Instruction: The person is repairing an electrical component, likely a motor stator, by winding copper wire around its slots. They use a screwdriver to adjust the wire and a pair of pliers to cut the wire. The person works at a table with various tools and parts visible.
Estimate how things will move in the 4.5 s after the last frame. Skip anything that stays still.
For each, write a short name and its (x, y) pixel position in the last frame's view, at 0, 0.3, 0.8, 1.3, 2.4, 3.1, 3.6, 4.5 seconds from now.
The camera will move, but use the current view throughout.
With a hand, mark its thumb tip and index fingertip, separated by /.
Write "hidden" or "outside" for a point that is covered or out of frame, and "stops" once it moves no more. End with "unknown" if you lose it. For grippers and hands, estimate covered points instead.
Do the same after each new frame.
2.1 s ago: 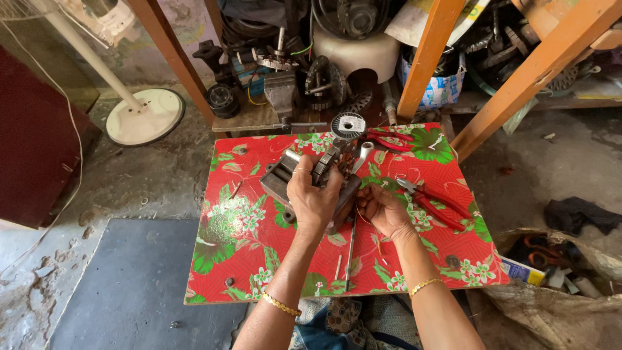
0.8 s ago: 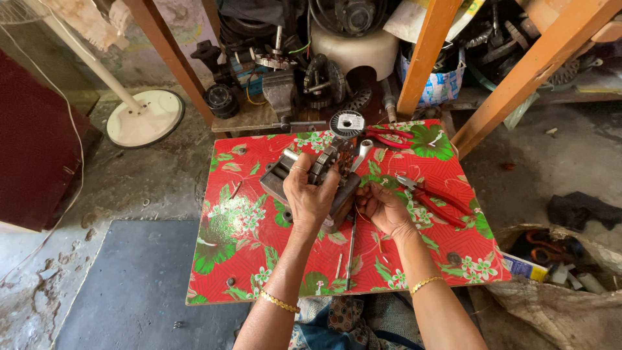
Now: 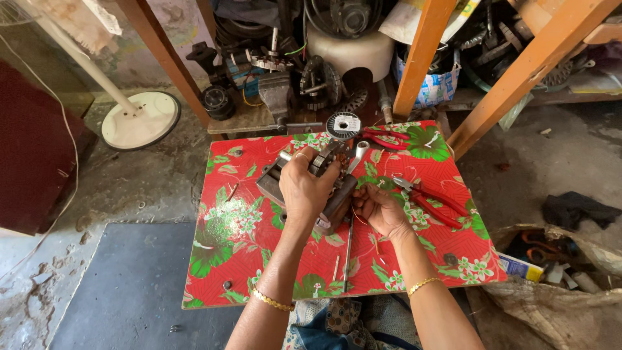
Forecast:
thin copper wire strand: (356, 208) (355, 206) (355, 208) hidden (351, 177) (351, 163) (334, 143) (317, 135)
right hand: (371, 185)/(367, 192) (370, 187)/(366, 191) (371, 187)/(366, 193) (398, 153)/(408, 150) (357, 180)/(360, 179) (354, 155)/(355, 161) (341, 126)/(341, 132) (316, 122)/(320, 125)

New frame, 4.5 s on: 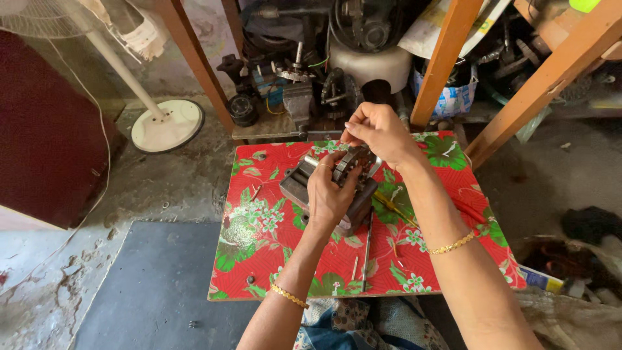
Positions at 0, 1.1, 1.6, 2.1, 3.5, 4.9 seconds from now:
thin copper wire strand: (345, 136) (359, 148) (359, 162) (371, 175) (349, 155) (368, 164)
left hand: (358, 168)/(343, 152) (340, 161)/(345, 154) (338, 166)/(342, 159) (365, 199)/(367, 167) (343, 134)/(340, 140) (344, 152)/(344, 150)
right hand: (345, 124)/(348, 127) (370, 150)/(374, 154) (368, 169)/(371, 172) (373, 179)/(374, 182) (364, 177)/(358, 170) (397, 161)/(390, 170)

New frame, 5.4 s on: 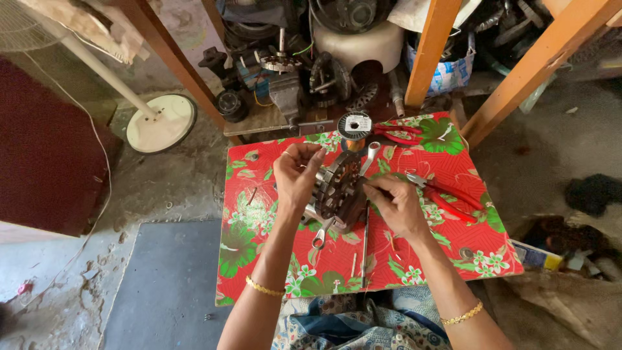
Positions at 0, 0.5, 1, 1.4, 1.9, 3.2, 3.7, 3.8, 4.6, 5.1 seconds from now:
thin copper wire strand: (358, 179) (367, 184) (359, 171) (356, 166) (347, 164) (349, 155) (359, 188) (366, 190) (344, 168) (329, 166)
left hand: (324, 153)/(320, 151) (356, 200)/(362, 179) (346, 181)/(347, 176) (347, 164)/(345, 165) (331, 158)/(328, 159) (331, 158)/(329, 157) (316, 154)/(317, 152) (306, 155)/(303, 150) (330, 171)/(330, 173) (316, 144)/(316, 149)
right hand: (367, 190)/(362, 188) (373, 190)/(372, 196) (369, 169)/(355, 173) (363, 168)/(354, 174) (361, 170)/(351, 175) (362, 154)/(377, 175) (372, 193)/(399, 201) (375, 196)/(401, 204) (352, 172)/(354, 168) (341, 179)/(346, 175)

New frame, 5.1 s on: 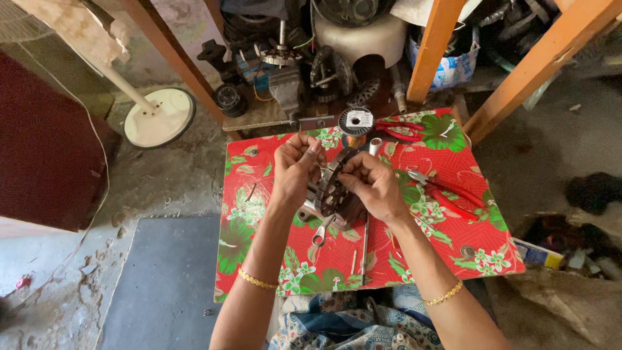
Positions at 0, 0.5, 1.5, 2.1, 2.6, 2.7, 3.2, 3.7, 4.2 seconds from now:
thin copper wire strand: (330, 165) (345, 158) (373, 178) (340, 182) (330, 167) (332, 165) (345, 156) (360, 176) (374, 193)
left hand: (317, 142)/(317, 147) (329, 155)/(327, 159) (365, 202)/(363, 168) (336, 178)/(338, 177) (317, 149)/(315, 156) (317, 147)/(315, 153) (325, 153)/(325, 156) (323, 150)/(314, 144) (365, 201)/(372, 180)
right hand: (342, 179)/(348, 174) (360, 162)/(360, 169) (381, 172)/(376, 183) (347, 185)/(343, 177) (343, 184)/(345, 178) (345, 182)/(346, 179) (394, 166)/(383, 181) (366, 182)/(370, 196) (385, 189)/(380, 199)

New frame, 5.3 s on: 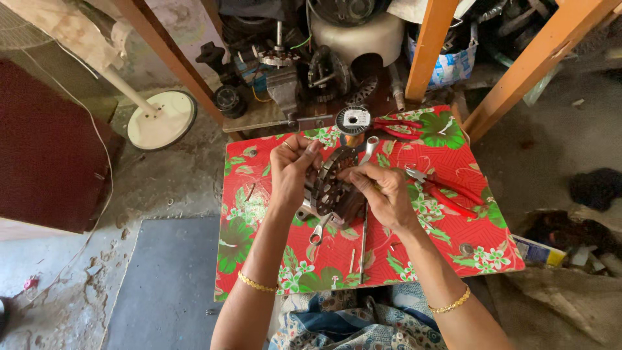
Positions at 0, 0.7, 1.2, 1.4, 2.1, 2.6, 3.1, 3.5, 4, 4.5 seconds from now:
thin copper wire strand: (335, 163) (361, 180) (371, 167) (382, 178) (444, 168) (423, 204) (485, 176) (449, 198) (362, 221) (368, 200)
left hand: (315, 143)/(316, 152) (325, 155)/(327, 159) (322, 162)/(319, 150) (322, 162)/(321, 153) (372, 188)/(374, 167) (405, 220)/(414, 207) (403, 224)/(404, 200) (407, 265)/(402, 262) (415, 309)/(423, 295) (362, 211)/(365, 185)
right hand: (351, 176)/(344, 176) (377, 176)/(372, 179) (424, 165)/(415, 175) (428, 162)/(421, 177) (520, 134)/(510, 151) (406, 219)/(401, 174) (490, 155)/(488, 147) (485, 144)/(482, 137) (345, 204)/(350, 188) (376, 207)/(373, 206)

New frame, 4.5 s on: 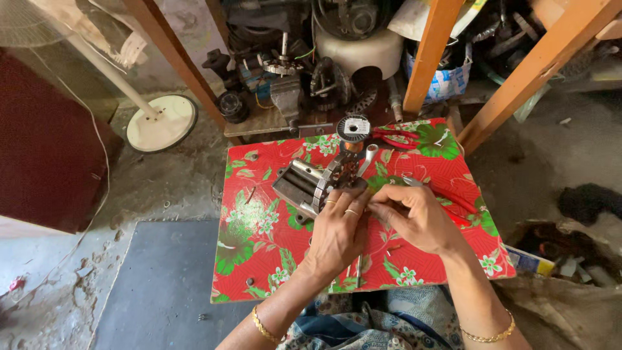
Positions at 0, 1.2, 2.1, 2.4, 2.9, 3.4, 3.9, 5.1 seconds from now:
thin copper wire strand: (368, 204) (331, 173) (347, 162) (353, 179) (366, 200) (352, 189) (339, 169) (352, 164)
left hand: (363, 215)/(366, 189) (320, 150)/(320, 155) (330, 160)/(331, 158) (325, 166)/(326, 156) (335, 181)/(336, 173) (347, 203)/(352, 197) (336, 149)/(339, 153) (330, 157)/(330, 160)
right hand: (376, 211)/(373, 210) (344, 186)/(346, 184) (380, 158)/(372, 171) (363, 178)/(358, 187) (379, 192)/(374, 204) (366, 175)/(359, 181) (353, 185)/(342, 184) (382, 164)/(374, 174)

